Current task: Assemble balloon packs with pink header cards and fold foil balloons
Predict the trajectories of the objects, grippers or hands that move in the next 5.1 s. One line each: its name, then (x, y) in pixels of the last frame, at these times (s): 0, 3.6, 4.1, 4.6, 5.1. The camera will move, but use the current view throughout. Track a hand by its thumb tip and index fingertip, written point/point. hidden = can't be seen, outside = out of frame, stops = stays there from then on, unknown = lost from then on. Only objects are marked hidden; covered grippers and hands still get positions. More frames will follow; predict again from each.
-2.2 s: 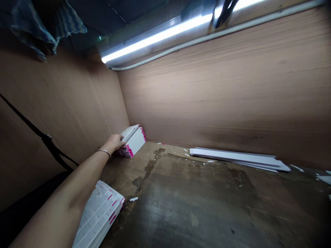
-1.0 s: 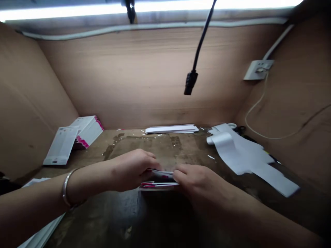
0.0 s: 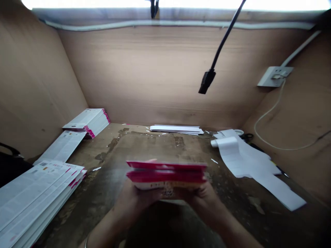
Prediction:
bundle of pink and white balloon packs: (167, 180) (168, 192) stops
white paper strip: hidden (179, 128) (179, 128) (183, 124) (200, 178)
left hand: (159, 188)/(155, 164) (162, 128)/(161, 127) (162, 127)/(160, 126) (172, 128)/(171, 129) (180, 173)/(173, 163)

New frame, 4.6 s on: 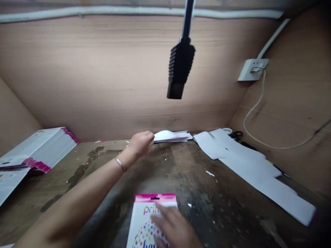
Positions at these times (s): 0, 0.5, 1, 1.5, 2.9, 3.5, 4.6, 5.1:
bundle of pink and white balloon packs: (153, 227) (153, 227) (153, 227) (153, 227) (153, 227) (153, 227) outside outside
white paper strip: (167, 135) (196, 230) outside outside outside outside outside (191, 245)
left hand: (154, 142)/(153, 142) (164, 234)/(155, 203) outside/(150, 244) outside outside outside outside/(135, 237) outside/(138, 243)

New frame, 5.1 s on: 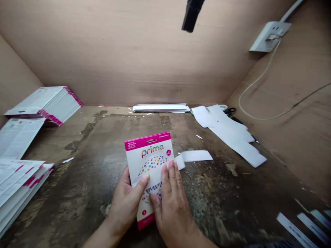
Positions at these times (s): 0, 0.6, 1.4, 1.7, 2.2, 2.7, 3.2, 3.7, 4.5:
bundle of pink and white balloon packs: (153, 179) (158, 185) (161, 178) (158, 180) stops
white paper strip: (178, 162) (159, 182) (159, 170) (158, 172) (155, 174) (149, 173) (148, 174) (157, 174) (160, 174)
left hand: (150, 174)/(144, 163) (150, 177)/(145, 162) (133, 167)/(133, 173) (141, 170)/(144, 171) (146, 173)/(145, 177) (147, 172)/(146, 174) (146, 172)/(146, 175) (147, 172)/(145, 176) (152, 176)/(153, 181)
right hand: (155, 193)/(164, 169) (172, 179)/(163, 171) (170, 171)/(164, 167) (164, 173)/(162, 170) (166, 193)/(162, 174) (149, 199)/(145, 175) (145, 197)/(145, 172) (166, 204)/(163, 181) (166, 202)/(162, 180)

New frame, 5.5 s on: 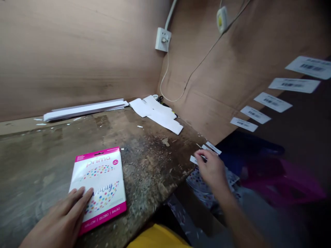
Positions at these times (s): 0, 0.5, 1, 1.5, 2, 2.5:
white barcode sticker: (195, 161) (197, 163) (142, 157) (95, 181) (97, 182) (95, 185)
left hand: (74, 216)/(90, 193) (76, 210)/(90, 193) (79, 212)/(89, 194) (77, 216)/(88, 197) (77, 216)/(88, 197) (87, 202)/(92, 187)
right hand: (194, 156)/(191, 158) (200, 162)/(202, 165) (138, 165)/(140, 166) (96, 177)/(103, 179) (102, 177)/(105, 180) (102, 177)/(106, 165)

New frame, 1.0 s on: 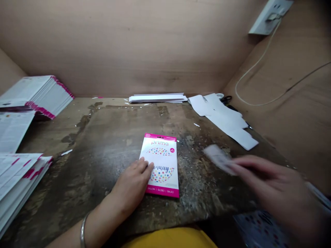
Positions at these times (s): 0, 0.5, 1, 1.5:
white barcode sticker: (220, 159) (160, 158) (158, 160) (158, 161)
left hand: (146, 176)/(152, 166) (145, 177)/(152, 168) (145, 177)/(152, 168) (153, 172)/(156, 162)
right hand: (214, 166)/(211, 167) (161, 156)/(165, 161) (162, 158)/(165, 162) (164, 157)/(168, 149)

